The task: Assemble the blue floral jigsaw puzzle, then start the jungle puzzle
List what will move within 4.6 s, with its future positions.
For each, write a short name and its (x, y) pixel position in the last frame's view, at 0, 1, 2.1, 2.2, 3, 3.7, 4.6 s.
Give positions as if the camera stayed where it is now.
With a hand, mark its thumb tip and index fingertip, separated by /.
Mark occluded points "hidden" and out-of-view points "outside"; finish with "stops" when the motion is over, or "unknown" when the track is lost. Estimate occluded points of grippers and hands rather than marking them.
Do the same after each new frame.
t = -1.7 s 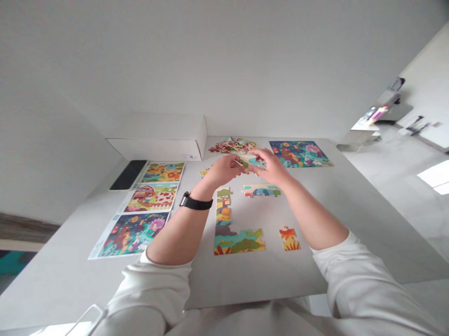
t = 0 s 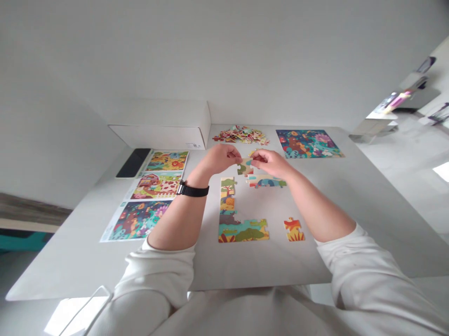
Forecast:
green and cream cloud puzzle piece: (245, 167) (244, 182) stops
left hand: (242, 161)/(239, 161) (235, 177)/(236, 177) (235, 181)/(236, 178) (235, 181)/(236, 177) (235, 181)/(235, 178) (235, 181)/(236, 178) (243, 176)/(237, 175)
right hand: (247, 164)/(251, 162) (247, 181)/(243, 177) (251, 183)/(249, 176) (252, 188)/(249, 177) (254, 188)/(249, 177) (249, 189)/(248, 180) (254, 179)/(250, 173)

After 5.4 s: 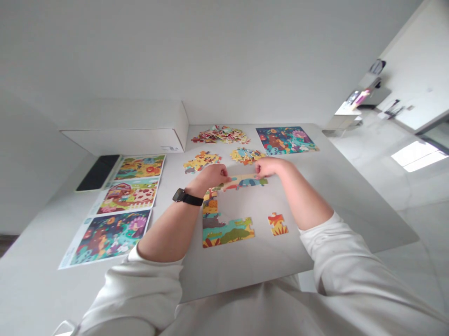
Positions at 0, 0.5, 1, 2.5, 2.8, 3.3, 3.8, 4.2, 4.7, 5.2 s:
left hand: (229, 180)/(225, 179) (222, 157)/(220, 162) (179, 109)/(179, 133) (214, 129)/(205, 136) (199, 133)/(196, 129) (241, 164)/(244, 150) (224, 161)/(223, 152) (240, 163)/(241, 150) (237, 163)/(239, 151) (224, 162)/(231, 148)
right hand: (258, 181)/(259, 179) (257, 166)/(260, 165) (260, 157)/(260, 151) (256, 161)/(253, 151) (255, 162)/(252, 152) (252, 156)/(251, 145) (252, 154)/(253, 150) (248, 163)/(245, 154) (249, 162)/(246, 152) (249, 157)/(248, 150)

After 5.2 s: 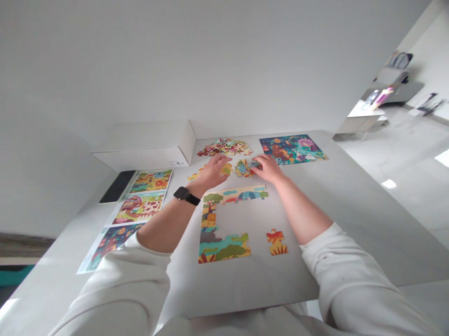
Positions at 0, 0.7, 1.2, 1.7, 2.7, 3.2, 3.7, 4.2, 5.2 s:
yellow and green puzzle piece: hidden (237, 173) (237, 180) (243, 223) (248, 232) (256, 247) stops
red and yellow corner puzzle piece: (277, 244) (277, 244) (277, 244) (277, 244) (277, 244) (277, 244) (277, 244) (282, 242) (283, 236)
left hand: (226, 175)/(232, 161) (237, 179)/(243, 161) (223, 186)/(219, 179) (239, 213)/(233, 212) (244, 218)/(239, 220) (248, 230)/(251, 227) (250, 236)/(248, 230) stops
right hand: (252, 168)/(251, 161) (238, 166)/(237, 166) (238, 182)/(242, 176) (257, 205)/(258, 198) (248, 224)/(246, 210) (259, 236)/(259, 228) (262, 233)/(260, 226) (282, 246)/(272, 232) (285, 239)/(278, 228)

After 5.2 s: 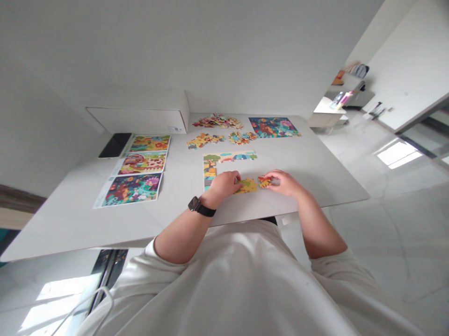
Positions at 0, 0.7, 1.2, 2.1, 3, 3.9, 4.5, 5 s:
left hand: (241, 185)/(239, 182) (241, 185)/(239, 182) (241, 185)/(239, 182) (240, 186)/(238, 183) (229, 131)/(224, 141) (217, 124)/(217, 113) (220, 125)/(221, 117) (226, 133)/(227, 131)
right hand: (267, 187)/(262, 179) (264, 188)/(257, 183) (263, 189)/(257, 185) (262, 189)/(256, 187) (263, 146)/(256, 143) (252, 140)/(252, 135) (255, 133)/(256, 136) (258, 135)/(261, 136)

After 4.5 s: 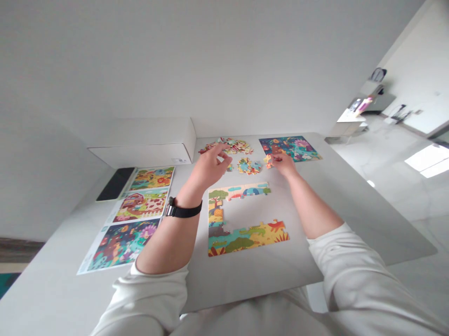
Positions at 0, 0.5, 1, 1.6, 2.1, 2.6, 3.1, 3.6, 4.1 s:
yellow, orange and blue puzzle piece: (269, 161) (274, 165) (268, 185) (266, 188) (268, 194) (275, 213) stops
left hand: (229, 160)/(230, 148) (236, 173)/(238, 168) (256, 186)/(249, 193) (259, 191)/(255, 194) (262, 195)/(257, 201) (262, 194)/(256, 202) (264, 206)/(261, 208) (264, 211)/(264, 211) (263, 218)/(269, 213)
right hand: (268, 158)/(270, 160) (274, 166)/(278, 166) (271, 186)/(272, 184) (268, 189)/(270, 187) (269, 194)/(271, 189) (273, 214)/(275, 204) stops

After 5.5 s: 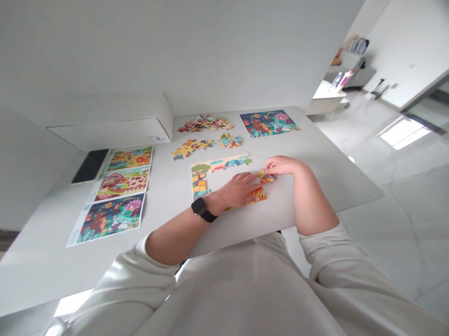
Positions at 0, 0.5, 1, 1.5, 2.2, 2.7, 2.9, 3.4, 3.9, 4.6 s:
left hand: (258, 198)/(261, 187) (259, 200)/(261, 186) (259, 201)/(261, 186) (258, 198)/(262, 184) (146, 113)/(168, 137) (162, 116)/(171, 132) (208, 136)/(207, 132) (217, 152)/(219, 140) (215, 152)/(218, 143) (213, 147)/(214, 137)
right hand: (262, 177)/(267, 174) (262, 175)/(267, 172) (261, 175)/(266, 170) (262, 172)/(265, 168) (240, 146)/(240, 142) (235, 150)/(234, 138) (236, 150)/(233, 138) (233, 143)/(231, 131) (230, 152)/(225, 142) (229, 155)/(224, 144)

